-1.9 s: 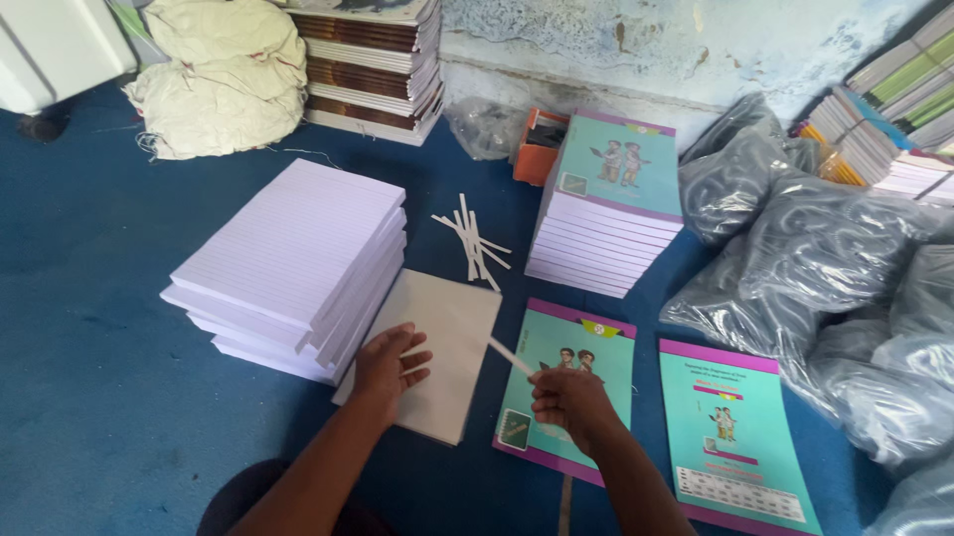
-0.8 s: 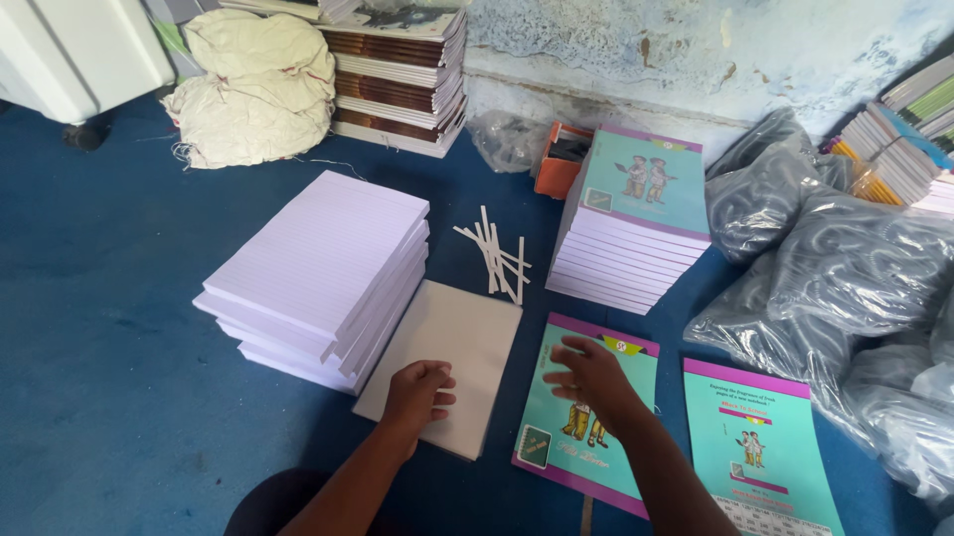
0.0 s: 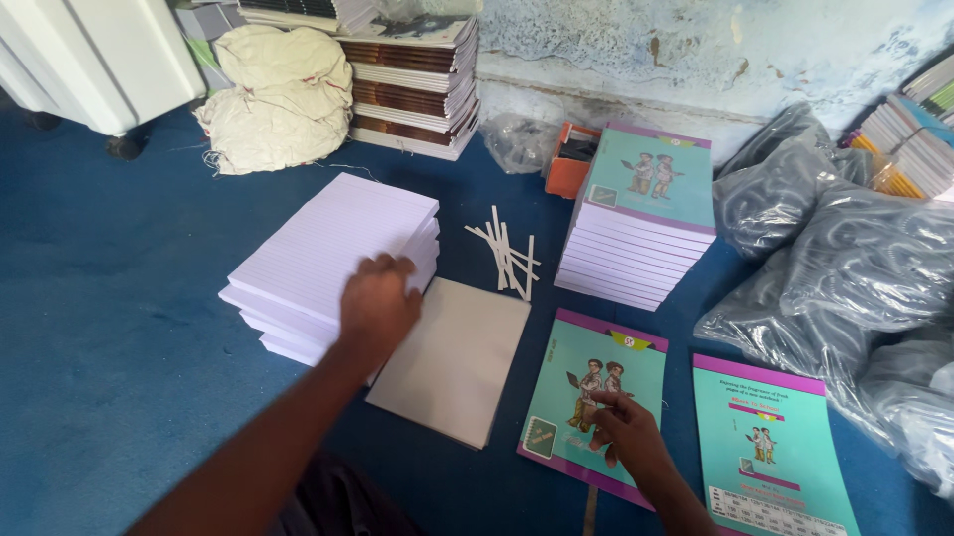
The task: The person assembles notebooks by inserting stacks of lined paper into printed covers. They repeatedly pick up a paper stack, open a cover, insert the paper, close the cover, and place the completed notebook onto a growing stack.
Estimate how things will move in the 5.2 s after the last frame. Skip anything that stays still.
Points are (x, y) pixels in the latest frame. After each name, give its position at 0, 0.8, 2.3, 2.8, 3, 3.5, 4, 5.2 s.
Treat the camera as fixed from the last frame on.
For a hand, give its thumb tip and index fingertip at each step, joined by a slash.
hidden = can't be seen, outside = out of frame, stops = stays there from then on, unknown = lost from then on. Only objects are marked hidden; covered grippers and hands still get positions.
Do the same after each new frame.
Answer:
block of lined paper: (337, 243) (335, 242) (337, 248) (338, 243) (335, 247) (360, 242) (456, 254) (541, 390)
left hand: (415, 298)/(407, 272) (371, 297)/(359, 274) (374, 285)/(358, 280) (325, 271)/(329, 277) (300, 260)/(311, 270) (257, 244)/(259, 243) (397, 265)/(365, 242) (507, 394)/(490, 364)
right hand: (593, 411)/(593, 401) (590, 420)/(587, 407) (378, 251)/(380, 271) (366, 263)/(374, 271) (361, 266)/(380, 261) (391, 267)/(401, 254) (500, 286)/(514, 266) (593, 428)/(607, 406)

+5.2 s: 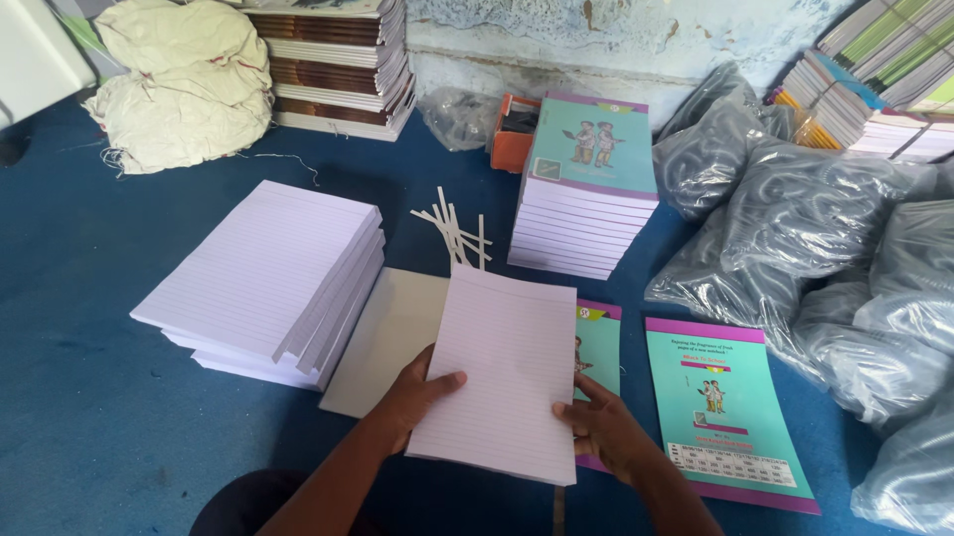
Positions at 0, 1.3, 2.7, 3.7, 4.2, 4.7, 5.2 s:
block of lined paper: (499, 369) (500, 360) (528, 381) (557, 391) stops
teal illustrated front cover: (593, 365) (581, 371) (573, 370) (553, 384) stops
left hand: (465, 378)/(447, 349) (469, 375)/(451, 348) (516, 384)/(503, 365) (486, 363)/(495, 369) (486, 363)/(495, 367) (484, 363)/(493, 367) (502, 368)/(499, 371)
right hand: (552, 401)/(566, 377) (600, 410)/(629, 411) (627, 402)/(622, 410) (591, 420)/(629, 392) (588, 417)/(625, 390) stops

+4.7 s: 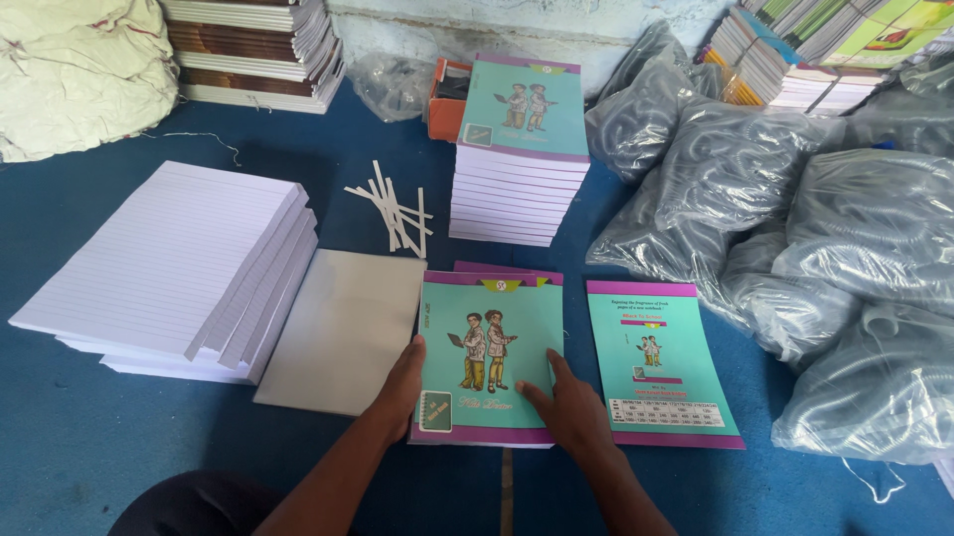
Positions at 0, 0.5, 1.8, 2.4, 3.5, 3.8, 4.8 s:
block of lined paper: (487, 362) (487, 360) (489, 358) (466, 327) (507, 351) (510, 359) (533, 318)
teal illustrated front cover: (487, 356) (487, 354) (489, 352) (464, 319) (502, 343) (510, 351) (530, 318)
teal back cover with table: (657, 359) (657, 359) (659, 372) (657, 303) hidden hidden hidden
left hand: (416, 340)/(429, 343) (434, 344)/(434, 347) (450, 364)/(438, 339) (429, 340)/(418, 320) (467, 357)/(452, 336) (472, 361)/(460, 342) (464, 339)/(452, 348)
right hand: (518, 381)/(555, 353) (517, 383)/(553, 357) (604, 386)/(623, 378) (688, 321)/(692, 293) (574, 352)/(561, 345) (577, 340)/(556, 357) (560, 310)/(555, 284)

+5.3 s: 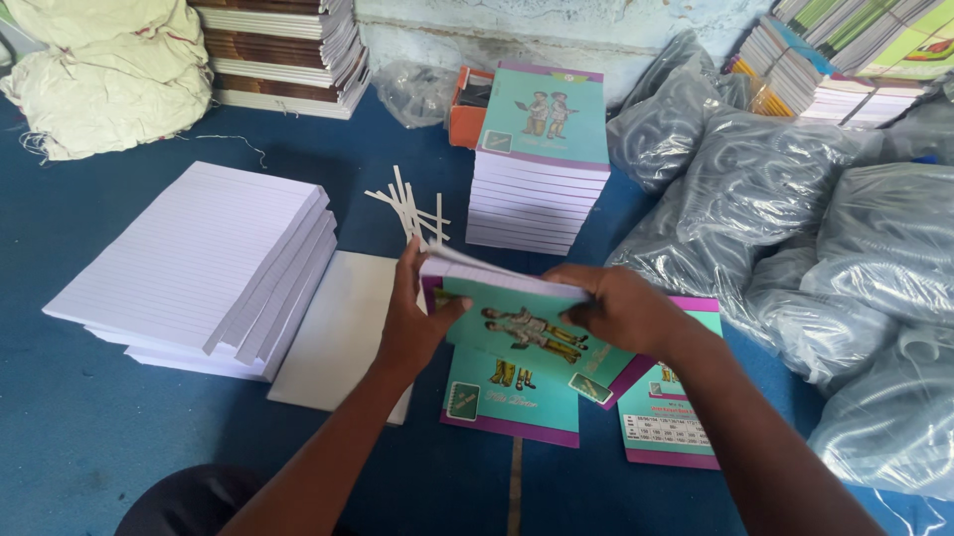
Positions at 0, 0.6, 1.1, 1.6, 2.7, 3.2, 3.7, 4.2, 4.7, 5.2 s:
block of lined paper: (534, 316) (534, 331) (537, 328) (537, 323) (523, 335) (526, 337) (528, 338) (532, 310) (557, 292) (541, 307)
teal illustrated front cover: (531, 332) (531, 346) (534, 344) (532, 339) (521, 350) (524, 353) (525, 353) (530, 316) (549, 307) (537, 322)
left hand: (467, 304)/(417, 242) (467, 314)/(451, 296) (463, 314)/(449, 287) (451, 323)/(455, 308) (440, 329)/(447, 318) (440, 328)/(444, 319) (445, 325)/(443, 310) (477, 320)/(481, 303) (499, 304)/(489, 296) (493, 316)/(482, 302)
right hand: (561, 322)/(535, 291) (581, 343)/(583, 301) (621, 347)/(621, 310) (620, 349)/(617, 334) (578, 331)/(589, 296) (509, 336)/(515, 295) (513, 340)/(512, 313) (553, 305)/(551, 282) (571, 317)/(572, 312) (562, 333)/(565, 328)

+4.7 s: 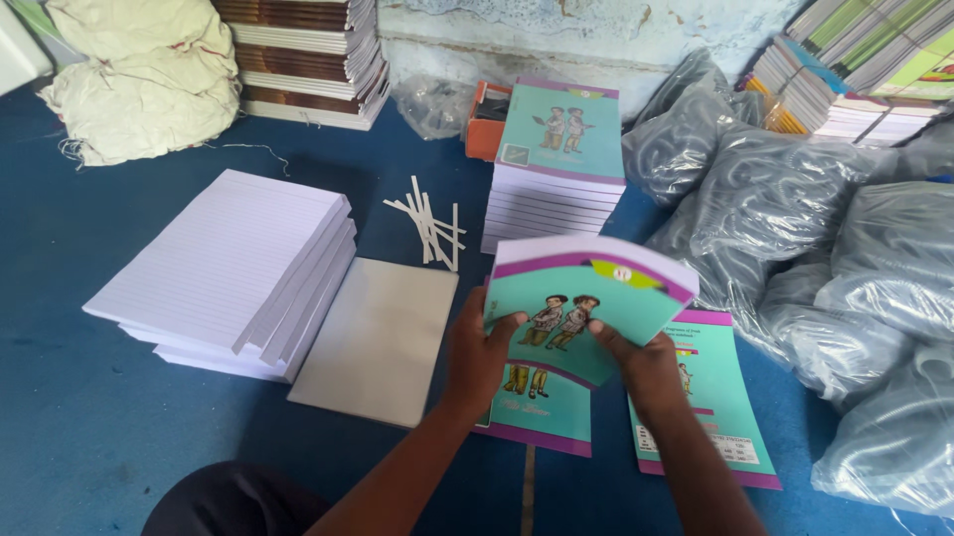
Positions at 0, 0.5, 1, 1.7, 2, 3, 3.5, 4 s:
block of lined paper: (578, 302) (562, 317) (565, 316) (550, 342) (543, 367) (542, 376) stops
teal illustrated front cover: (571, 317) (558, 332) (560, 331) (550, 342) (543, 364) (542, 373) stops
left hand: (522, 313)/(511, 305) (515, 325)/(503, 311) (510, 333)/(502, 314) (512, 325)/(503, 306) (509, 347)/(497, 331) (470, 360)/(463, 344) (422, 391)/(403, 377) (424, 401)/(405, 392)
right hand: (593, 328)/(593, 323) (583, 343)/(585, 339) (578, 360)/(581, 356) (580, 363)/(588, 349) (572, 381)/(580, 374) (583, 391)/(589, 376) stops

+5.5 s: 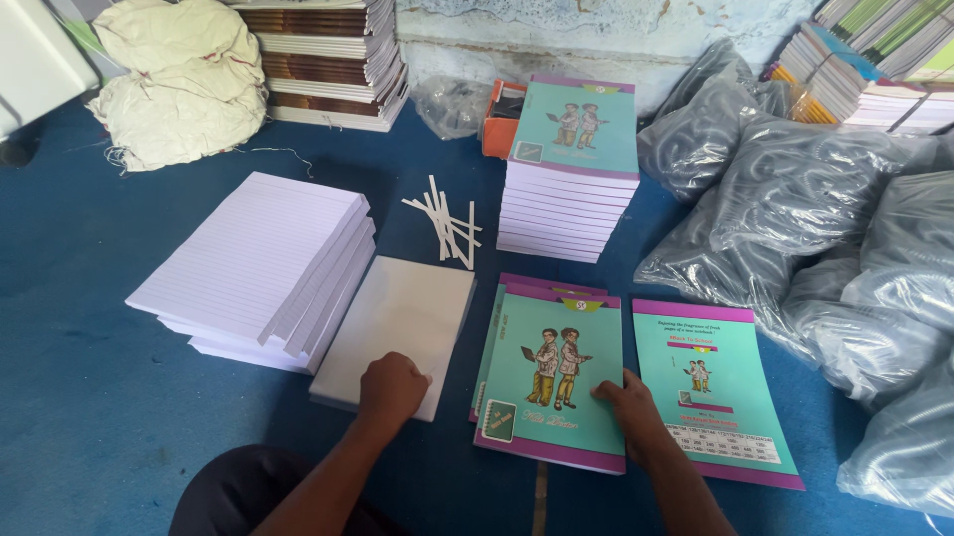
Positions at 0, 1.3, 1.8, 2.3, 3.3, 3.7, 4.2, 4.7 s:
translucent plastic sheet: (396, 332) (522, 368) (523, 368) (545, 373) (555, 372) stops
left hand: (429, 379)/(416, 386) (593, 427)/(566, 423) (541, 425)/(535, 386) (566, 430)/(554, 392) (581, 433)/(567, 393) (515, 380)/(493, 363) (485, 398)/(468, 424) (497, 406)/(490, 416)

